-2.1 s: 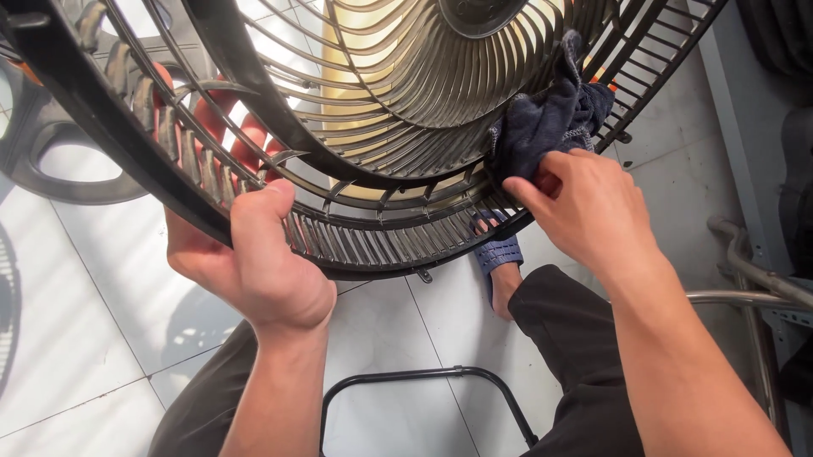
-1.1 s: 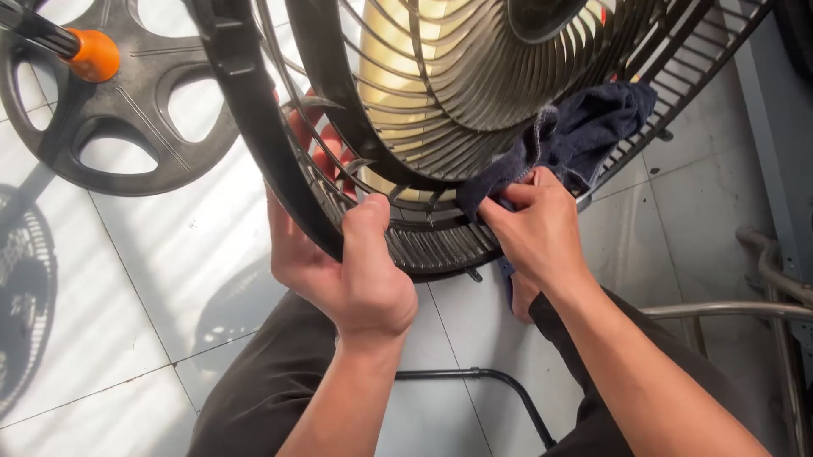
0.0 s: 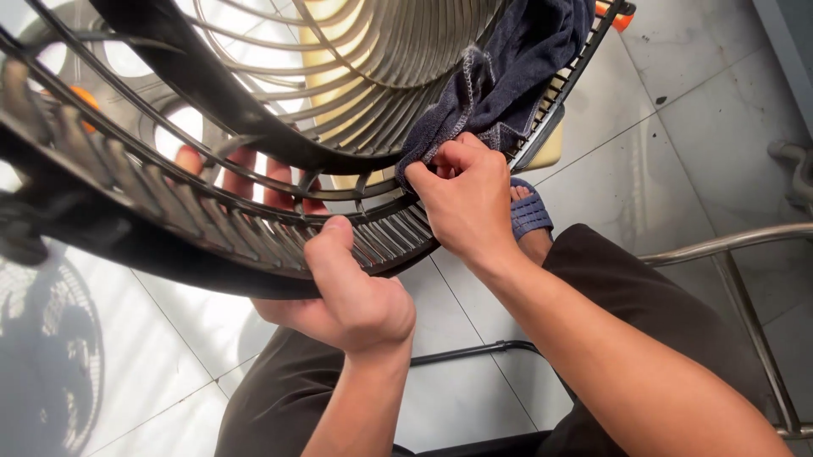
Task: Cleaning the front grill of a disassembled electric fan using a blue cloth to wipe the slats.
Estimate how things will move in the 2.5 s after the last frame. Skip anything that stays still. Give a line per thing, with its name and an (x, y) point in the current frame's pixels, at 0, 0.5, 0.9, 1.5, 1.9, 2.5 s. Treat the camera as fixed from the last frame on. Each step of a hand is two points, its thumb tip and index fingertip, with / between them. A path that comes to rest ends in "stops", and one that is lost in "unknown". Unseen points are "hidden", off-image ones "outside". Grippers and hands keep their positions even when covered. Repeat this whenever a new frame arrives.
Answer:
black round fan grill: (330, 89) outside outside (378, 14) (360, 57) (361, 89)
dark blue cloth: (502, 83) (519, 81) (533, 70) (575, 84) (531, 114) (525, 127)
left hand: (337, 222)/(303, 201) (313, 213)/(208, 153) (302, 214)/(209, 155) (285, 217)/(237, 182) (273, 214)/(226, 175) (276, 209)/(249, 176)
right hand: (423, 171)/(447, 194) (453, 165)/(473, 177) (451, 153)/(475, 163) (532, 141)/(537, 156) (452, 206)/(488, 230) (468, 192)/(496, 213)

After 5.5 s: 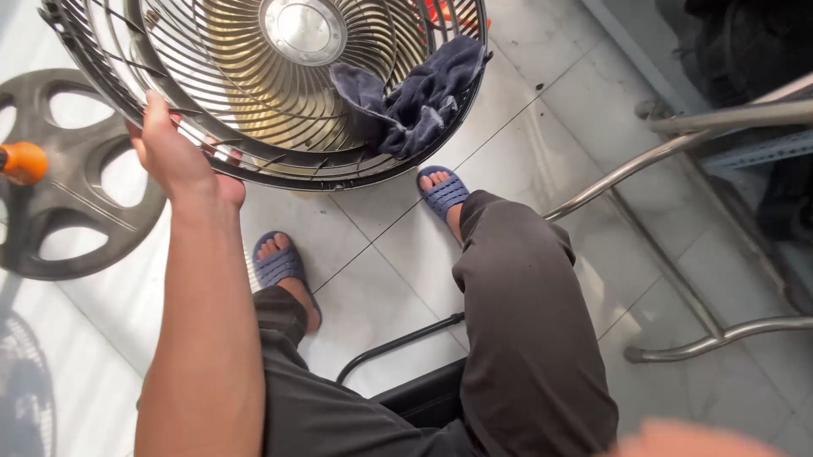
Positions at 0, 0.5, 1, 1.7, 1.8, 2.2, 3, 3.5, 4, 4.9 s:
black round fan grill: (282, 57) outside outside outside outside outside outside outside outside outside
dark blue cloth: (413, 102) (391, 111) (396, 94) (396, 91) (440, 29) outside (412, 103) (380, 109) (357, 81) (378, 73)
left hand: (163, 94)/(179, 114) (94, 33)/(46, 21) (233, 104)/(169, 78) (226, 160)/(160, 127) (223, 169)/(160, 140) (203, 150)/(184, 142) (205, 140)/(195, 154) (185, 130)/(130, 80) (186, 137)/(103, 100) (219, 159)/(135, 118)

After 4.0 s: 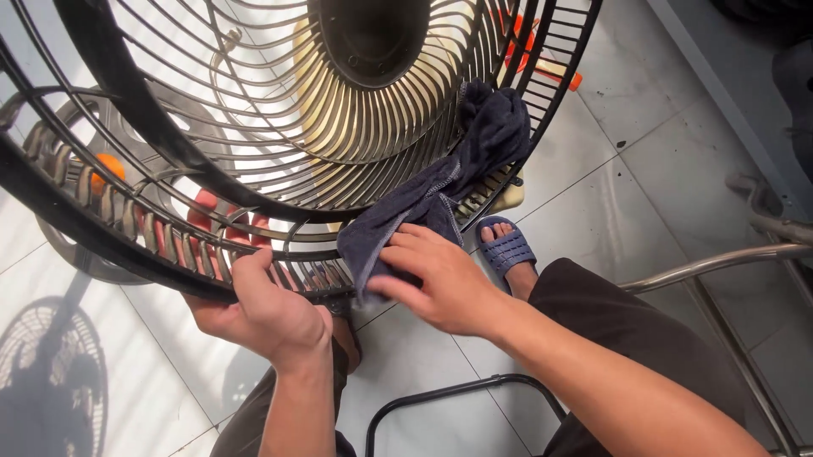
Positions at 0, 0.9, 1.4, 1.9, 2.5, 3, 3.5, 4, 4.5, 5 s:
black round fan grill: (311, 95) (332, 84) (318, 111) (320, 108) (324, 111) (325, 113) (322, 123) (324, 116) (337, 134) (332, 144)
dark blue cloth: (442, 184) (458, 156) (440, 175) (479, 150) (479, 158) (468, 165) (467, 160) (467, 157) (478, 151) (481, 161)
left hand: (262, 256)/(182, 213) (288, 259)/(209, 218) (273, 255)/(201, 209) (267, 255)/(207, 209) (264, 255)/(232, 233) (275, 253)/(214, 204) (285, 250)/(215, 200) (288, 253)/(215, 204) (318, 265)/(251, 228) (296, 258)/(247, 228)
right hand: (377, 276)/(376, 264) (414, 241)/(430, 252) (402, 261)/(418, 273) (455, 222)/(461, 228) (460, 225)/(459, 236) (433, 230)/(419, 234) (419, 230)/(439, 244) (421, 224)/(436, 245) (416, 211)/(433, 228) (429, 198)/(430, 207)

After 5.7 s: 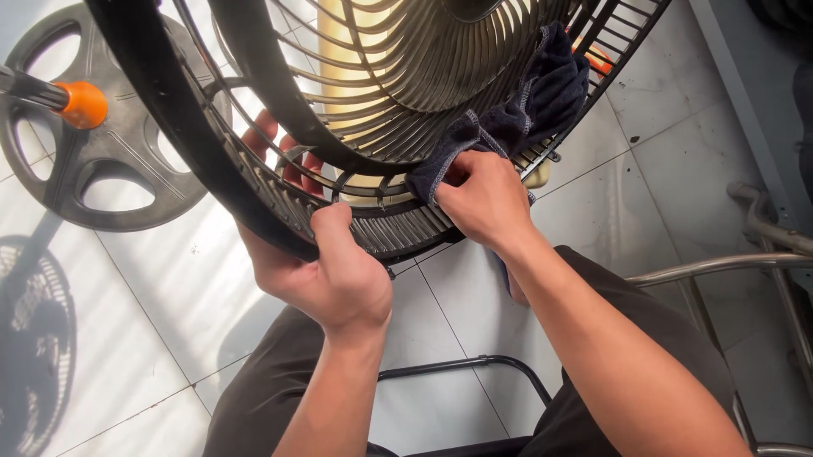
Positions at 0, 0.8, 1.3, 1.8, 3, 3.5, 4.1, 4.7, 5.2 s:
black round fan grill: (387, 76) (413, 80) (469, 75) (451, 77) outside (394, 10) (376, 17) (385, 9) (401, 19)
dark blue cloth: (511, 121) (515, 116) (538, 124) (541, 123) (509, 141) (505, 144) (506, 132) (606, 73) (509, 129)
left hand: (336, 201)/(258, 133) (348, 207)/(263, 126) (350, 209)/(281, 126) (348, 199)/(281, 111) (294, 159)/(187, 110) (291, 170)/(191, 111) (278, 163)/(185, 92) (272, 170)/(202, 100) (292, 171)/(207, 97)
right hand: (436, 182)/(452, 197) (440, 181)/(451, 195) (461, 172)/(461, 185) (467, 170)/(489, 185) (440, 187)/(430, 182) (440, 201)/(447, 207) (460, 188)/(469, 183) (664, 60)/(667, 71) (455, 179)/(465, 189)

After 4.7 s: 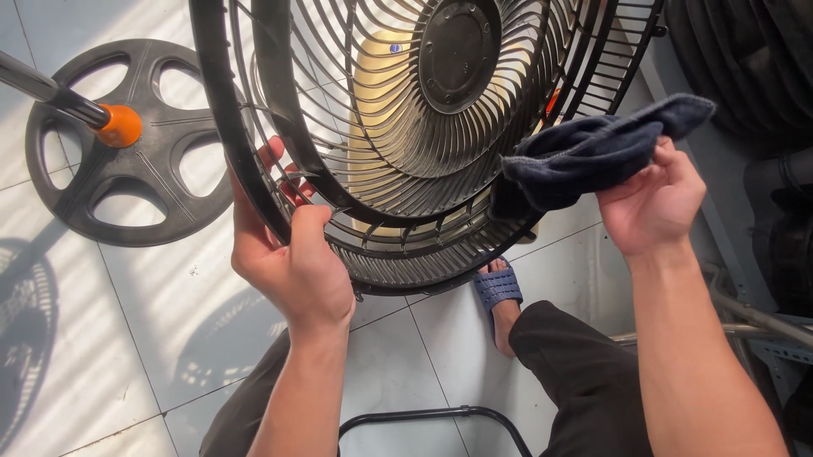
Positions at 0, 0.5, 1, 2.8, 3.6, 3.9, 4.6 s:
black round fan grill: (426, 95) (438, 104) (456, 109) (432, 96) (455, 69) (528, 67) (415, 66)
dark blue cloth: (591, 155) (509, 191) (524, 168) outside (568, 162) (587, 177) (500, 179)
left hand: (319, 206)/(272, 146) (334, 209)/(278, 145) (362, 223)/(298, 151) (319, 211)/(257, 153) (374, 167)/(317, 120) (406, 198)/(363, 148) (345, 235)/(291, 192)
right hand: (637, 150)/(639, 159) (459, 230)/(467, 239) (461, 211)/(470, 224) outside (517, 210)/(506, 187) (512, 213)/(505, 190) (417, 247)/(416, 245)

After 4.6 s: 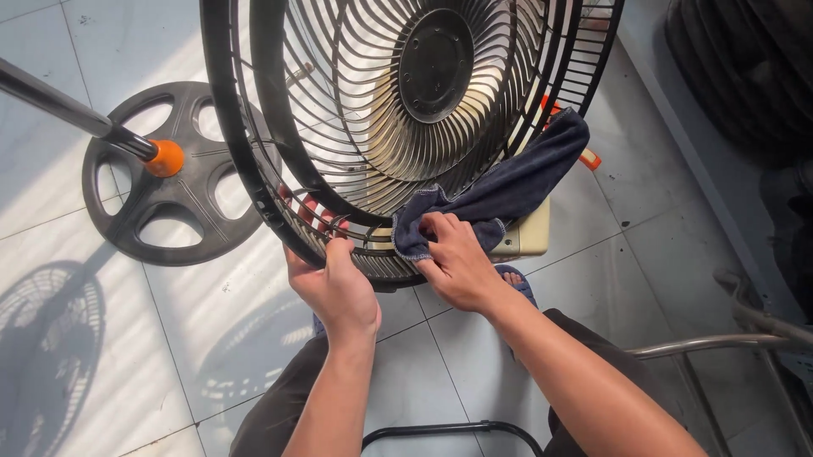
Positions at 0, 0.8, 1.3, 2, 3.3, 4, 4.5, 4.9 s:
black round fan grill: (413, 95) (391, 125) (400, 151) (384, 152) (417, 127) (406, 126) (409, 133) (421, 123)
left hand: (353, 246)/(305, 208) (352, 242)/(307, 206) (356, 245)/(311, 204) (348, 241)/(311, 198) (352, 235)/(309, 191) (351, 245)/(302, 196) (356, 250)/(298, 198) (345, 237)/(306, 189)
right hand: (420, 258)/(420, 256) (435, 246)/(437, 245) (433, 239)/(437, 238) (431, 247)/(446, 256) (441, 238)/(463, 256) (441, 228)/(452, 244) (438, 232)/(444, 245) (480, 196)/(467, 207)

